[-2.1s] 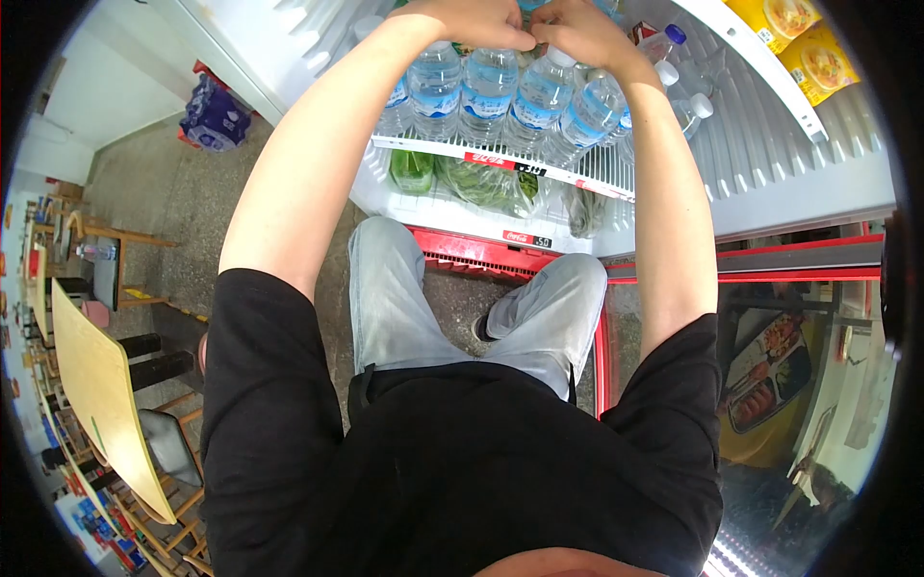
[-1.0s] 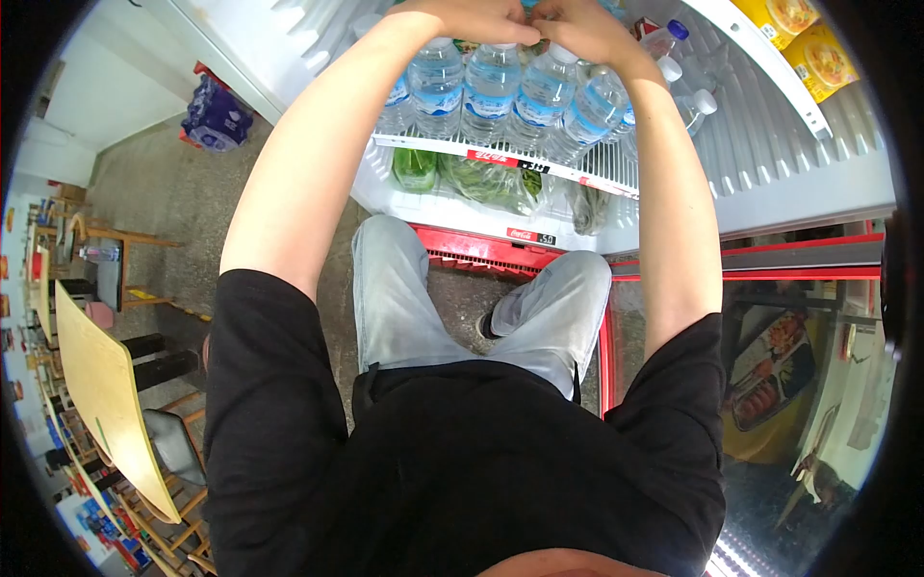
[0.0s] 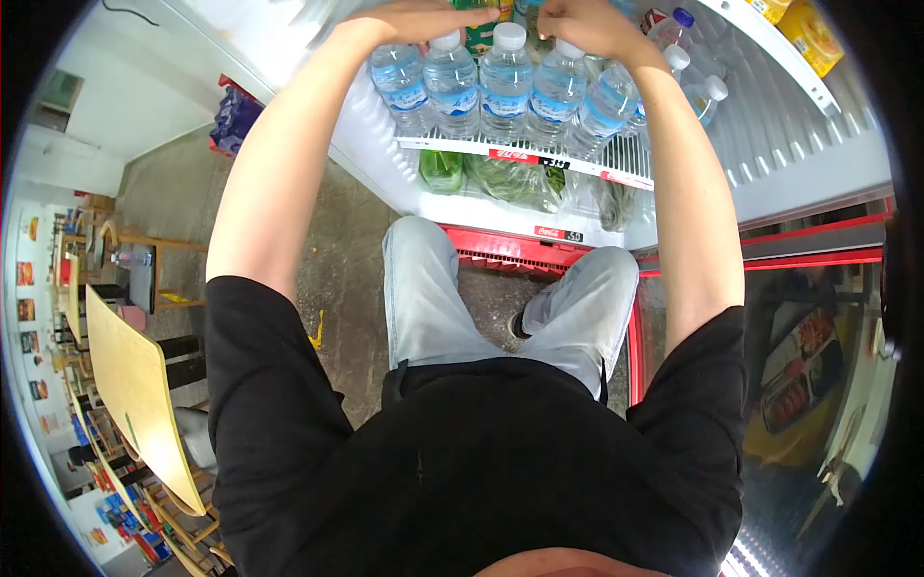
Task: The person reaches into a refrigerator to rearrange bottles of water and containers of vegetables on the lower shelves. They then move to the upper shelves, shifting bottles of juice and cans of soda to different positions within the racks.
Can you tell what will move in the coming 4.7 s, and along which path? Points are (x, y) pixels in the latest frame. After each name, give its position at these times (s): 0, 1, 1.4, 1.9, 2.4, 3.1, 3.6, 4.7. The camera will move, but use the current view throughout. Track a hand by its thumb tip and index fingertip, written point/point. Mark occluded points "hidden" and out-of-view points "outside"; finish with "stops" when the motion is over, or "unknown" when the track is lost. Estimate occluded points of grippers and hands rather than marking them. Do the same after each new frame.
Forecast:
left hand: (503, 11)/(468, 33) (475, 29)/(451, 37) (474, 28)/(452, 34) (473, 28)/(452, 34) (481, 28)/(453, 37) (477, 27)/(452, 35) stops

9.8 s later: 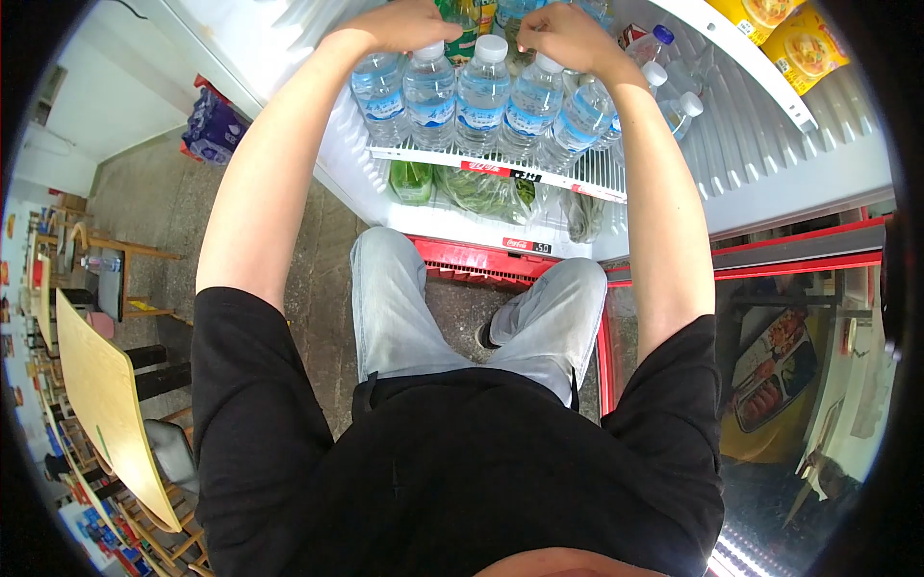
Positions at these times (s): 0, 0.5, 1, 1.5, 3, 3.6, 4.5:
clear water bottle with blue label and white cap: (676, 120) (676, 120) (676, 120) (676, 120) (676, 120) (676, 120) (649, 145)
right hand: (524, 40)/(526, 43) (523, 40)/(524, 43) (524, 40)/(526, 44) (525, 40)/(527, 44) (519, 38)/(524, 43) (526, 6)/(530, 16) (622, 74)/(628, 71)

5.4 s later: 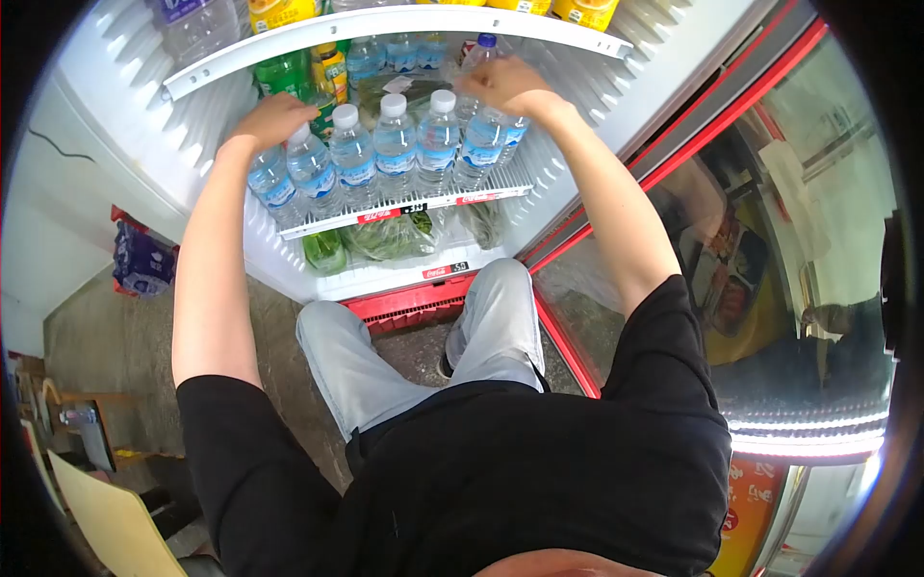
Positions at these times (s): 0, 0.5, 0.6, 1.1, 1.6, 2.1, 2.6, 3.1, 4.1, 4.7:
left hand: (312, 112)/(297, 131) (309, 112)/(295, 131) (310, 113)/(296, 129) (315, 111)/(299, 128) (315, 111)/(299, 127) (316, 112)/(302, 127) (318, 114)/(306, 125) (318, 114)/(304, 129) (293, 95)/(282, 106) (325, 120)/(295, 123)
right hand: (468, 86)/(474, 84) (505, 91)/(511, 87) (507, 91)/(518, 89) (477, 71)/(485, 61) (438, 116)/(445, 95) (434, 117)/(450, 95) (392, 110)/(410, 84) (389, 133)/(388, 108) (380, 75)/(406, 85) (387, 71)/(414, 104)

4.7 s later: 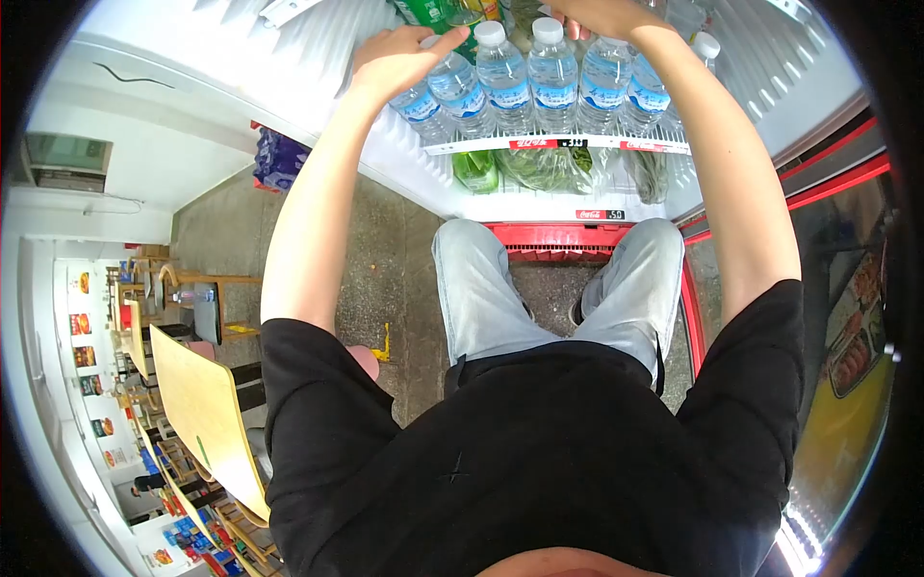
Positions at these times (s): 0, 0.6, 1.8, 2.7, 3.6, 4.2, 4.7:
left hand: (466, 36)/(434, 39) (459, 66)/(437, 48) (441, 1)/(423, 8) (441, 10)/(426, 41) (488, 12)/(473, 16) (516, 38)/(503, 28) (568, 43)/(545, 20)
right hand: outside/(572, 28) outside/(568, 23) outside/(569, 24) outside/(571, 24) (535, 4)/(569, 27) (536, 8)/(564, 27) (561, 16)/(564, 15)

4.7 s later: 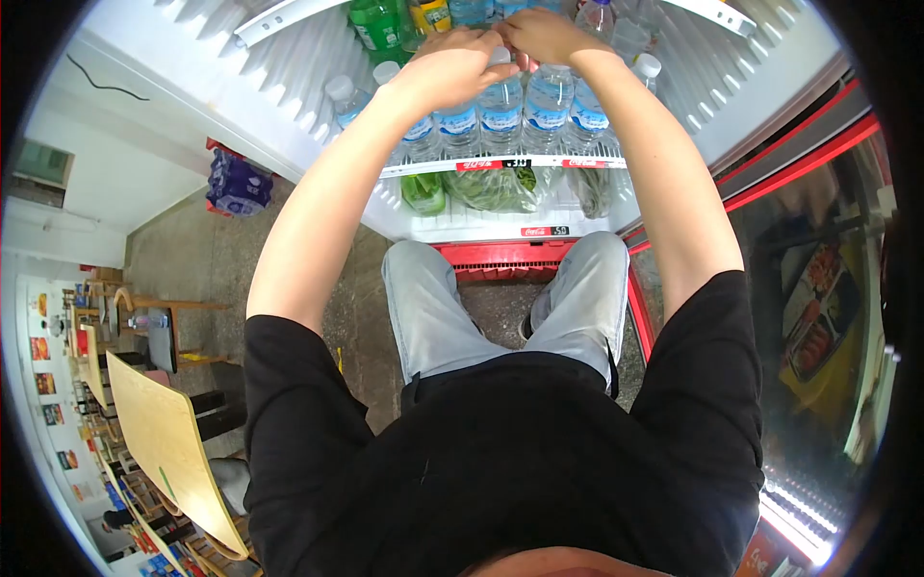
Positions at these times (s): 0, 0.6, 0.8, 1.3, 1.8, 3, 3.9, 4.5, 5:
clear water bottle with blue label and white cap: (640, 91) (640, 91) (640, 91) (640, 91) (640, 91) (635, 108) (644, 111) (633, 107) (635, 104)
left hand: (515, 69)/(495, 47) (503, 42)/(466, 48) (427, 17)/(402, 31) (402, 23)/(389, 55) (397, 31)/(403, 32) (399, 36)/(398, 39) (387, 101)/(375, 100) (353, 93)/(312, 53) (334, 32)/outside
right hand: (511, 43)/(514, 42) (492, 32)/(510, 50) (490, 28)/(514, 50) (499, 9)/(513, 32) (581, 56)/(596, 55) (631, 74)/(650, 66) (633, 78)/(655, 81) (626, 70)/(644, 72) (625, 81)/(643, 83)

